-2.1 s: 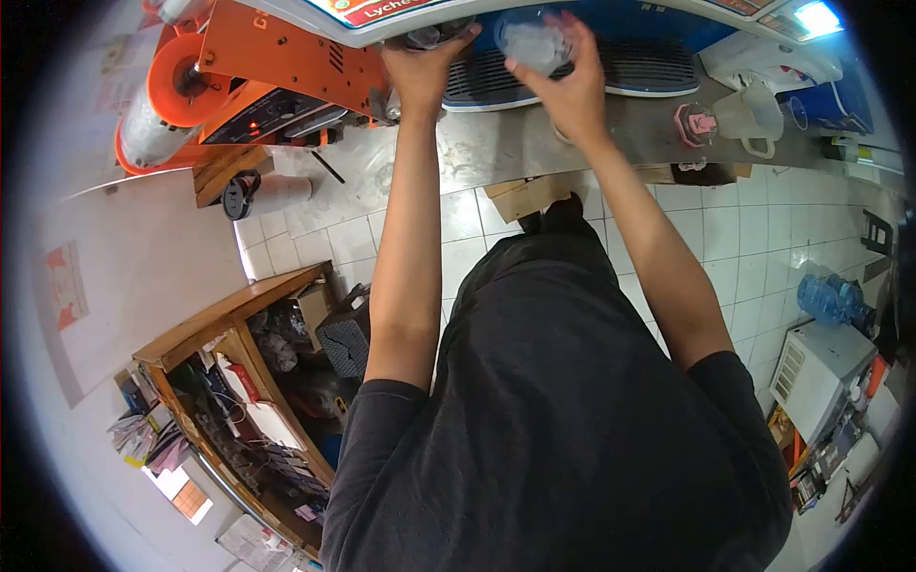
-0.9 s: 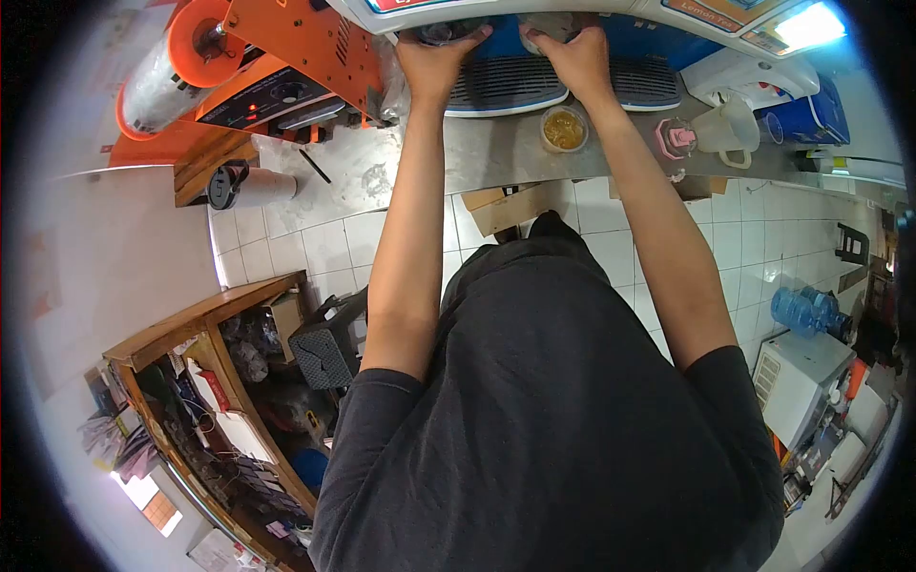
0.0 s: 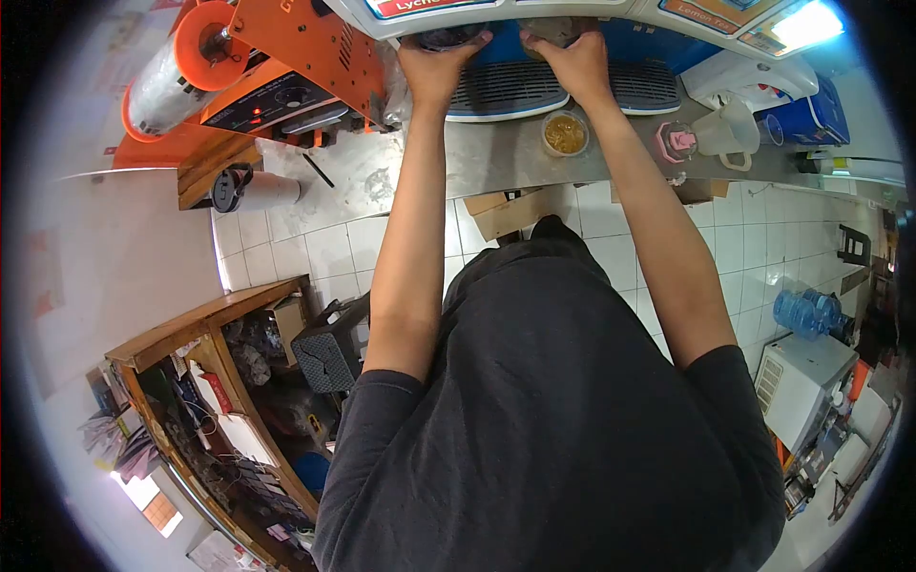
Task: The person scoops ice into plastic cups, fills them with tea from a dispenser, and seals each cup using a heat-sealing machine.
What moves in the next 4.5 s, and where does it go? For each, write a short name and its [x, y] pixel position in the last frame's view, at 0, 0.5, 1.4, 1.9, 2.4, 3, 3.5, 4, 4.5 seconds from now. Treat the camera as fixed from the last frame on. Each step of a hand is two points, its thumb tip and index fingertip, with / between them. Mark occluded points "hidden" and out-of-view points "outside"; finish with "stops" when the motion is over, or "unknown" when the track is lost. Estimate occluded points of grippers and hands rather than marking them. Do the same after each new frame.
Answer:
plastic cup of dark tea: [444, 36] [445, 35] [444, 37] [447, 36] [452, 41] [434, 83] [351, 165] [268, 192] [247, 172]
plastic cup of yellow tea: [555, 31] [555, 30] [554, 30] [555, 30] [553, 33] [555, 36] [522, 99] [486, 154] [486, 155]
left hand: [490, 32]/[461, 12] [487, 37]/[448, 17] [488, 34]/[460, 15] [491, 35]/[461, 16] [487, 42]/[457, 23] [472, 89]/[415, 65] [385, 165]/[321, 142] [296, 196]/[240, 161] [269, 175]/[224, 155]
right hand: [531, 38]/[554, 24] [526, 39]/[554, 32] [528, 38]/[549, 28] [531, 37]/[551, 26] [538, 41]/[558, 27] [531, 44]/[559, 13] [501, 117]/[540, 68] [466, 168]/[497, 128] [323, 155]/[330, 138]

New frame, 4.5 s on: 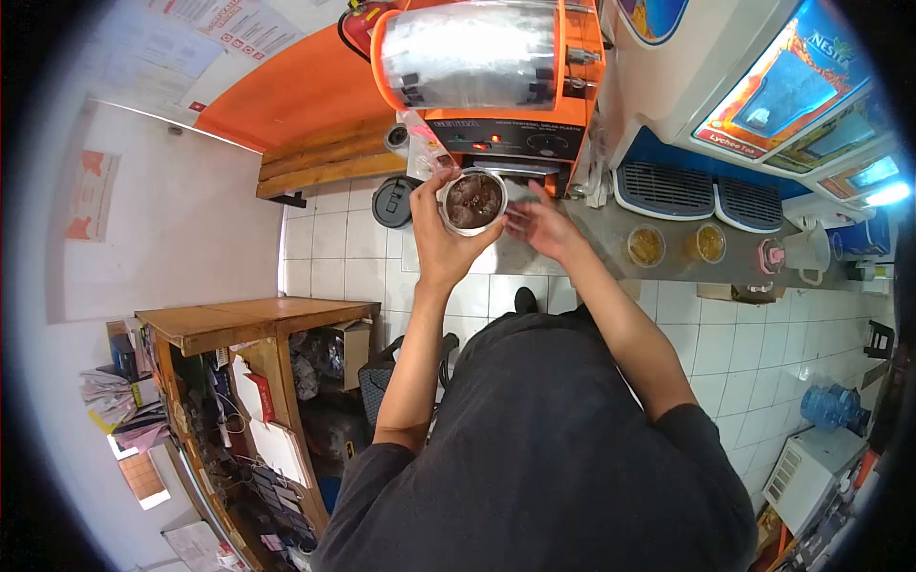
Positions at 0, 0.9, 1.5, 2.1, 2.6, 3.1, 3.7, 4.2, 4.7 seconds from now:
plastic cup of dark tea: [474, 202] [515, 197] stops
metal sliding tray of the cup sealer: [524, 169] [520, 226] [520, 226] [489, 250] [479, 244] [488, 194] [496, 175] [504, 168] [506, 168]
sealer lever with black grip: hidden hidden hidden hidden hidden hidden outside outside [600, 196]
sealing film roll with orange ends: [469, 57] [469, 57] [465, 69] outside [479, 62] [465, 56] stops
left hand: [502, 216]/[450, 170] [521, 221]/[502, 167] [508, 207]/[486, 175] [493, 269]/[477, 261] [483, 264]/[469, 254] [492, 212]/[475, 207] [497, 171]/[492, 175] [508, 161]/[507, 173] [509, 163]/[511, 167]
right hand: [521, 208]/[521, 190] [553, 309]/[546, 273] [441, 74]/[405, 14] outside [423, 61]/[423, 30] [411, 81]/[407, 60] outside unknown

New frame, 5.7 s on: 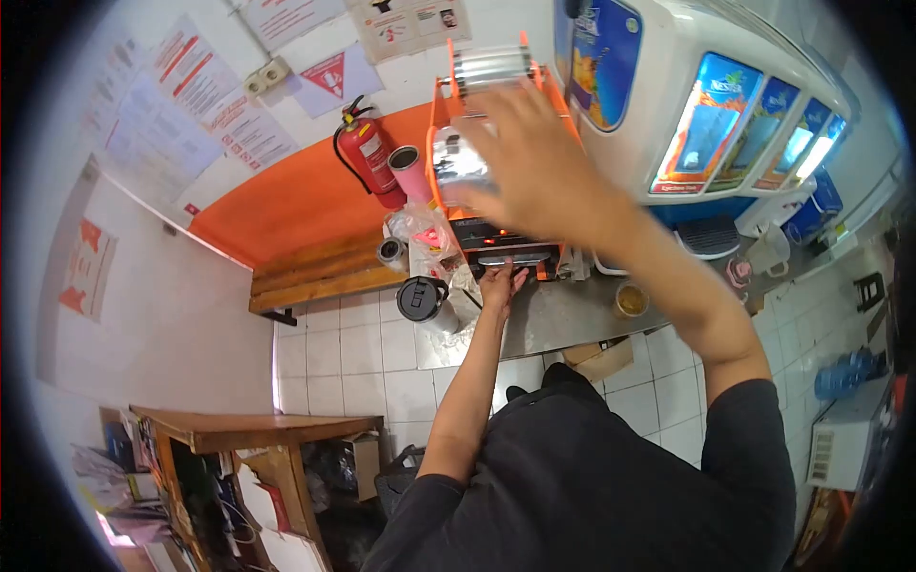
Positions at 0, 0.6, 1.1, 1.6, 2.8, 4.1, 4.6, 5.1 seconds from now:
plastic cup of dark tea: [515, 281] [515, 281] [515, 281] [517, 283] [569, 278] [764, 230] [713, 271] [715, 276]
metal sliding tray of the cup sealer: [512, 259] [515, 274] [521, 306] stops
sealing film roll with orange ends: [472, 162] [495, 163] stops
left hand: [507, 253]/[509, 260] [511, 287]/[511, 291] [524, 356]/[513, 344] [503, 336]/[472, 311] [583, 303]/[532, 245] [688, 270]/[673, 253] [645, 317]/[628, 264] [648, 302]/[613, 252]
right hand: [472, 156]/[466, 107] [492, 183]/[457, 111] [575, 288]/[571, 296] [548, 274]/[523, 279] [572, 282]/[568, 260] [759, 235]/[755, 227] [712, 270]/[709, 272] [727, 281]/[723, 281]

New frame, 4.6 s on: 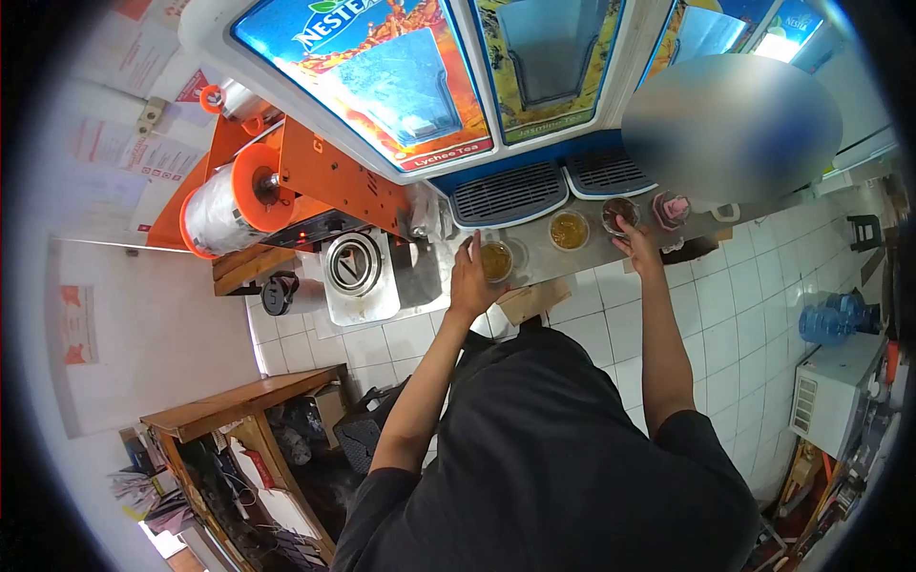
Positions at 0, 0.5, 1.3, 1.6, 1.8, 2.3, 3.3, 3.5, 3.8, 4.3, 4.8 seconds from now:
plastic cup of yellow tea: [495, 262] [453, 267] [350, 264] [355, 257] [349, 264] stops
metal sliding tray of the cup sealer: [359, 279] [359, 279] [359, 279] [359, 279] [359, 279] [359, 283] [367, 232] [355, 242] [355, 240] [360, 235] [365, 231]
sealer lever with black grip: hidden hidden hidden hidden hidden hidden [311, 0] [240, 84] [239, 123] [307, 269] hidden
sealing film roll with orange ends: [232, 207] [232, 207] [232, 207] [232, 207] [223, 220] [257, 131] [230, 214] stops
left hand: [507, 283]/[474, 226] [466, 286]/[407, 236] [350, 278]/[312, 251] [360, 281]/[325, 259] [328, 313]/[306, 304] [352, 321]/[359, 322] [346, 234]/[352, 239] stops
right hand: [619, 213]/[623, 213] [644, 226]/[645, 223] [289, 256]/[277, 236] [219, 268]/[178, 251] [243, 246]/[189, 230] [238, 132]/[252, 88] outside [155, 63]/[177, 23] [198, 108]/[204, 91] [316, 343]/[322, 334] [177, 118]/[175, 85]

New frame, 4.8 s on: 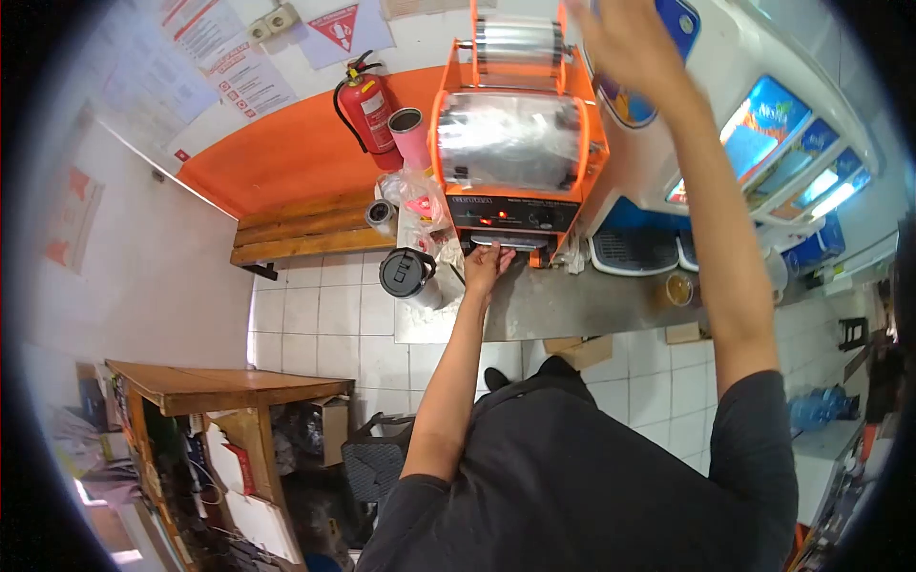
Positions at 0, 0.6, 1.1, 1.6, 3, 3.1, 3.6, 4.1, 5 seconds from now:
plastic cup of yellow tea: [508, 266] [508, 266] [508, 266] [509, 268] [609, 292] [611, 290] [606, 293] stops
plastic cup of yellow tea: [674, 290] [674, 290] [674, 290] [674, 290] [674, 286] [673, 288] [580, 274] [503, 268] [474, 296]
metal sliding tray of the cup sealer: [508, 240] [511, 262] [509, 290] stops
sealing film roll with orange ends: [510, 140] [509, 141] [506, 138] [506, 138] [506, 138] [506, 138] [506, 138] [506, 138] [470, 178]
left hand: [494, 237]/[498, 245] [494, 276]/[496, 284] [504, 346]/[489, 337] [531, 287]/[496, 238] [621, 308]/[616, 262] [625, 318]/[622, 272] [502, 356]/[493, 341] [493, 345]/[485, 331] [495, 341]/[491, 323]
right hand: [579, 16]/outside [498, 163]/[474, 105] [578, 269]/[567, 278] [543, 252]/[515, 254] [664, 294]/[676, 276] [666, 293]/[675, 276] [582, 294]/[588, 226] [504, 282]/[492, 228] [486, 174]/[467, 99]

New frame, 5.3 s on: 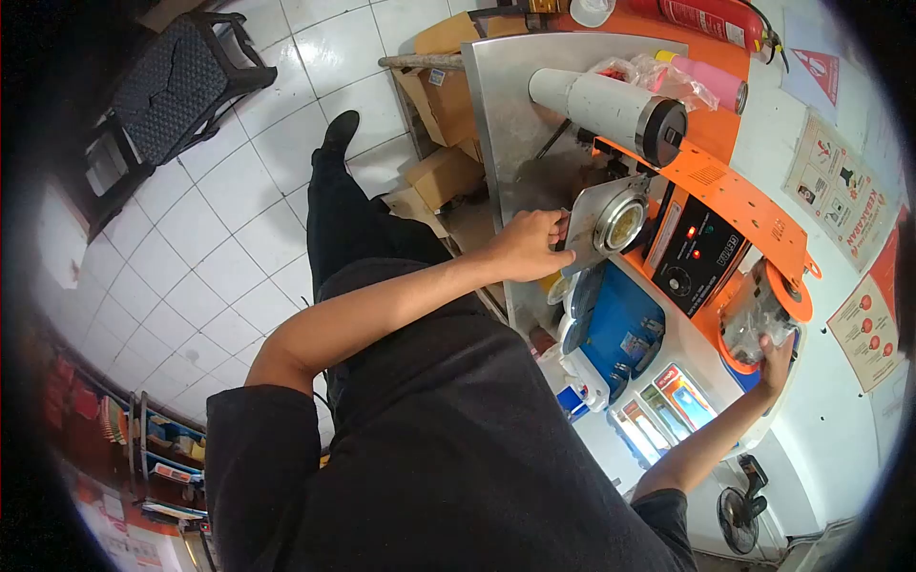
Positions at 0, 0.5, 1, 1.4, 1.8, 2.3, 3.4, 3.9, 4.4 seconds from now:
plastic cup of yellow tea: [624, 225] hidden hidden hidden hidden hidden [633, 243] [667, 299] [692, 323]
metal sliding tray of the cup sealer: [601, 226] [634, 209] [636, 209] [641, 213] [651, 231] [655, 238] [684, 350] stops
sealer lever with black grip: hidden [775, 346] [755, 382] [683, 388] [717, 421] hidden hidden hidden hidden
left hand: [574, 257]/[565, 209] [630, 220]/[626, 202] [629, 206]/[627, 189] [630, 208]/[627, 192] [631, 211]/[632, 193] [625, 217]/[629, 194] [614, 278]/[670, 250] [620, 270]/[676, 244] [639, 302]/[709, 246]
right hand: [764, 334]/[781, 306] [806, 321]/[808, 336] [785, 396]/[782, 394] [649, 406]/[647, 406] [698, 411]/[699, 413] [759, 325]/[791, 348] [600, 240]/[597, 217] [593, 248]/[594, 225] [603, 279]/[593, 249]

